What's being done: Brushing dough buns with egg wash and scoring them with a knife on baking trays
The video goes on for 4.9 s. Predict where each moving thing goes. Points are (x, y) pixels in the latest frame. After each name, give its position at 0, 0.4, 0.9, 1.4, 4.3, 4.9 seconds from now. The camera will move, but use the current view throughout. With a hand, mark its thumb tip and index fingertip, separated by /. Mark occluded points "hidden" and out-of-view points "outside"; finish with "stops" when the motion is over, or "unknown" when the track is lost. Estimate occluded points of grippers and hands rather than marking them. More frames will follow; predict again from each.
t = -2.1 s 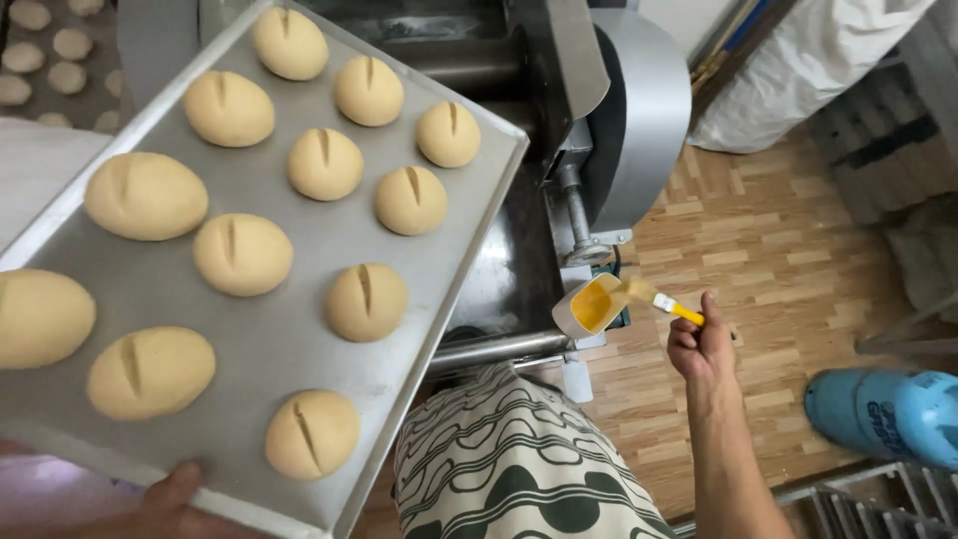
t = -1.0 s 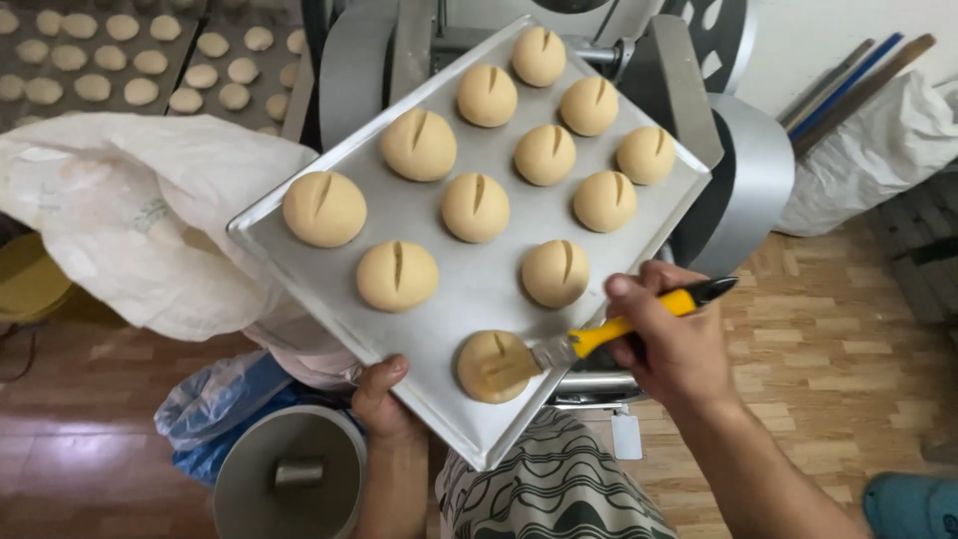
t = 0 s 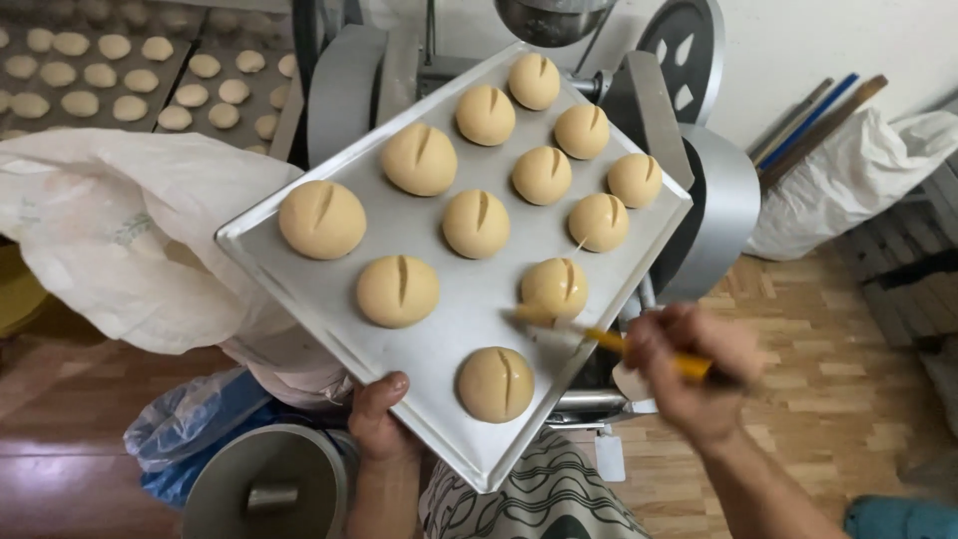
metal tray of glazed, split buns: (461, 258) (461, 258) (464, 264) (452, 244) (451, 280) (451, 278)
yellow-handled pastry brush: (621, 346) (737, 229) (682, 127) (711, 255) (680, 57) (611, 86)
left hand: (398, 383)/(384, 321) (397, 389)/(384, 325) (392, 397)/(386, 324) (385, 385)/(369, 312) (359, 413)/(357, 353) (359, 395)/(375, 336)
right hand: (651, 316)/(670, 357) (779, 188)/(779, 260) (700, 74)/(722, 127) (736, 210)/(741, 262) (679, 17)/(691, 40) (608, 54)/(621, 61)

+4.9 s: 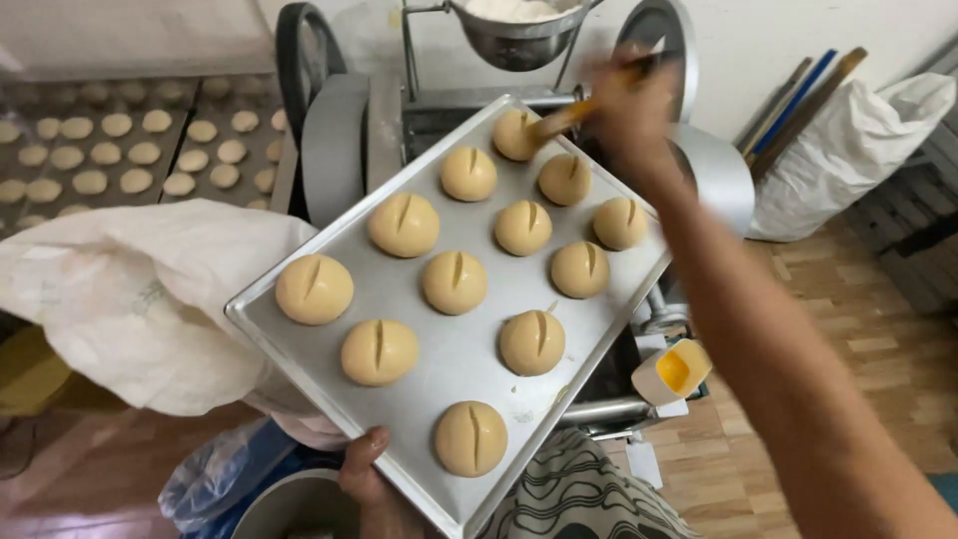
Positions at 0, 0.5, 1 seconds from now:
metal tray of glazed, split buns: (457, 307) (434, 278) (419, 274)
yellow-handled pastry brush: (587, 105) (576, 251) (564, 308)
left hand: (379, 434)/(389, 373) (364, 411)/(350, 350) (356, 411)/(345, 350)
right hand: (580, 76)/(594, 80) (567, 222)/(577, 236) (587, 297)/(589, 329)

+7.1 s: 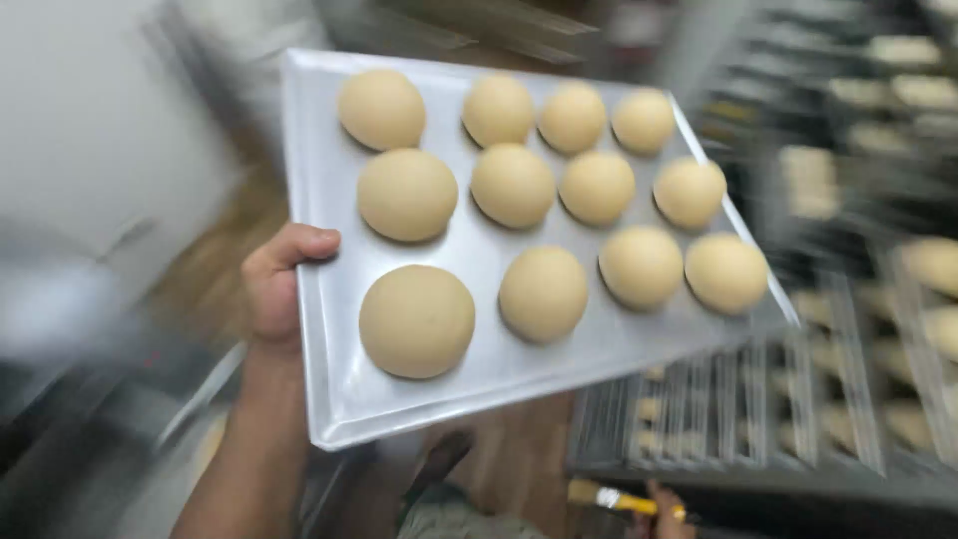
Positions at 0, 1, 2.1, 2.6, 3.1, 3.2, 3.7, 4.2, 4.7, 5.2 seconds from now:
metal tray of smooth dough buns: (516, 240) hidden hidden hidden hidden outside (565, 474) (549, 459) (548, 435) (548, 438)
yellow-handled pastry brush: (629, 502) (672, 283) (496, 351) (492, 347) (530, 339) (530, 339) hidden hidden hidden hidden
small plastic cup of egg wash: hidden (651, 322) (495, 368) (492, 364) (509, 354) (509, 354) (509, 354) hidden hidden hidden
right hand: (651, 481)/(645, 505) (661, 268)/(684, 276) (498, 344)/(502, 345) (493, 358)/(495, 333) (600, 346)/(576, 381) (610, 373)/(598, 383) (637, 380)/(632, 376) (639, 380)/(637, 387) (653, 387)/(646, 381) (653, 389)/(644, 381)

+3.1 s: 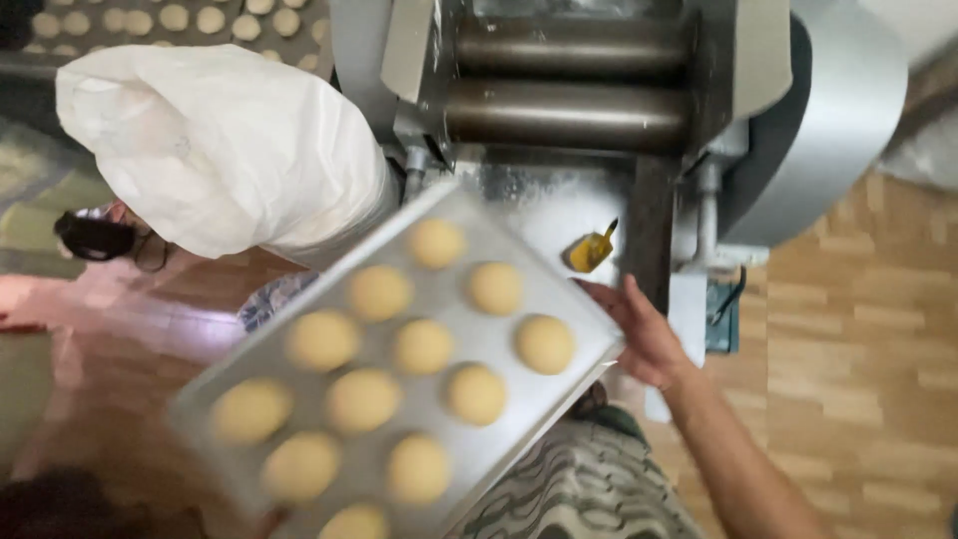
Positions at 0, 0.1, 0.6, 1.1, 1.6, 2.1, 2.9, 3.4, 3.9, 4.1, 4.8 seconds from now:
metal tray of smooth dough buns: hidden (434, 370) (506, 354) (511, 335) (531, 324) (528, 325) (530, 315) stops
orange and black utility knife: hidden hidden hidden hidden hidden hidden outside outside outside outside (542, 340)
right hand: (626, 284)/(580, 293) (614, 324)/(600, 327) (648, 391)/(651, 387) (650, 393)/(642, 398) (653, 411)/(656, 405) (651, 413)/(655, 404) (345, 502)/(351, 458) outside outside outside (460, 360)/(463, 362)

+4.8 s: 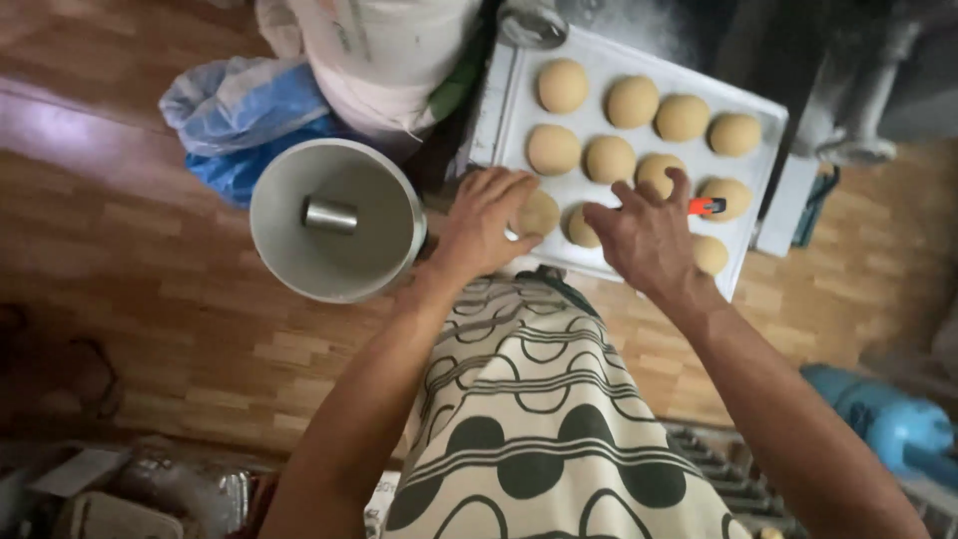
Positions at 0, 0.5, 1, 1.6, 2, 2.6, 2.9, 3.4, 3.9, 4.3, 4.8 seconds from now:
orange and black utility knife: (666, 208) (623, 196) (619, 195) (705, 175) (657, 146) (646, 137) (723, 117) (679, 91) (659, 76) (750, 63) (731, 89)
left hand: (535, 244)/(535, 186) (556, 239)/(553, 195) (555, 234)/(554, 200) (559, 242)/(549, 184) (575, 181)/(566, 126) (577, 165)/(575, 144) (578, 169)/(573, 135) (584, 113)/(577, 61) (584, 98)/(584, 62) (590, 106)/(587, 55) (655, 124)/(654, 71)
right hand: (594, 217)/(596, 221) (573, 209)/(572, 213) (574, 213)/(566, 213) (655, 185)/(657, 197) (622, 159)/(618, 163) (607, 148)/(610, 157) (676, 130)/(667, 130) (637, 93)/(638, 101) (628, 80)/(619, 88) (712, 69)/(702, 70) (693, 92)/(696, 97)

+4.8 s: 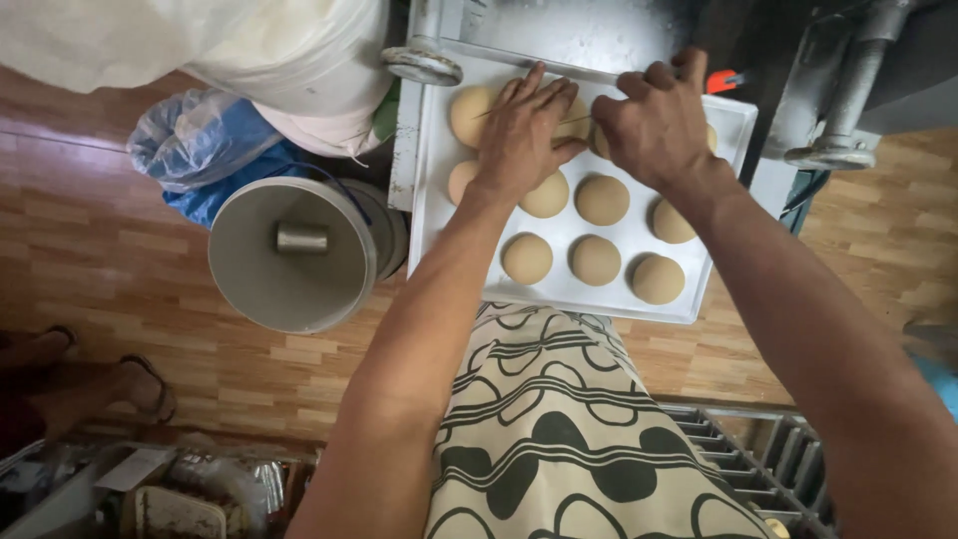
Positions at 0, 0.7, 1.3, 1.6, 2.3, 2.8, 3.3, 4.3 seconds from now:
orange and black utility knife: (674, 91) (776, 92) (637, 167) (687, 149) (630, 251) (621, 246) (744, 249) (773, 226)
left hand: (582, 144)/(574, 87) (557, 161)/(564, 115) (563, 206)/(556, 169) (558, 205)/(552, 174) (545, 287)/(542, 244) (543, 279)/(537, 255) (559, 298)/(556, 258) (620, 289)/(617, 255)
right hand: (610, 114)/(614, 120) (692, 110)/(693, 112) (586, 191)/(579, 192) (633, 174)/(614, 164) (578, 262)/(580, 269) (568, 258)/(572, 264) (676, 250)/(680, 254) (703, 242)/(701, 245)

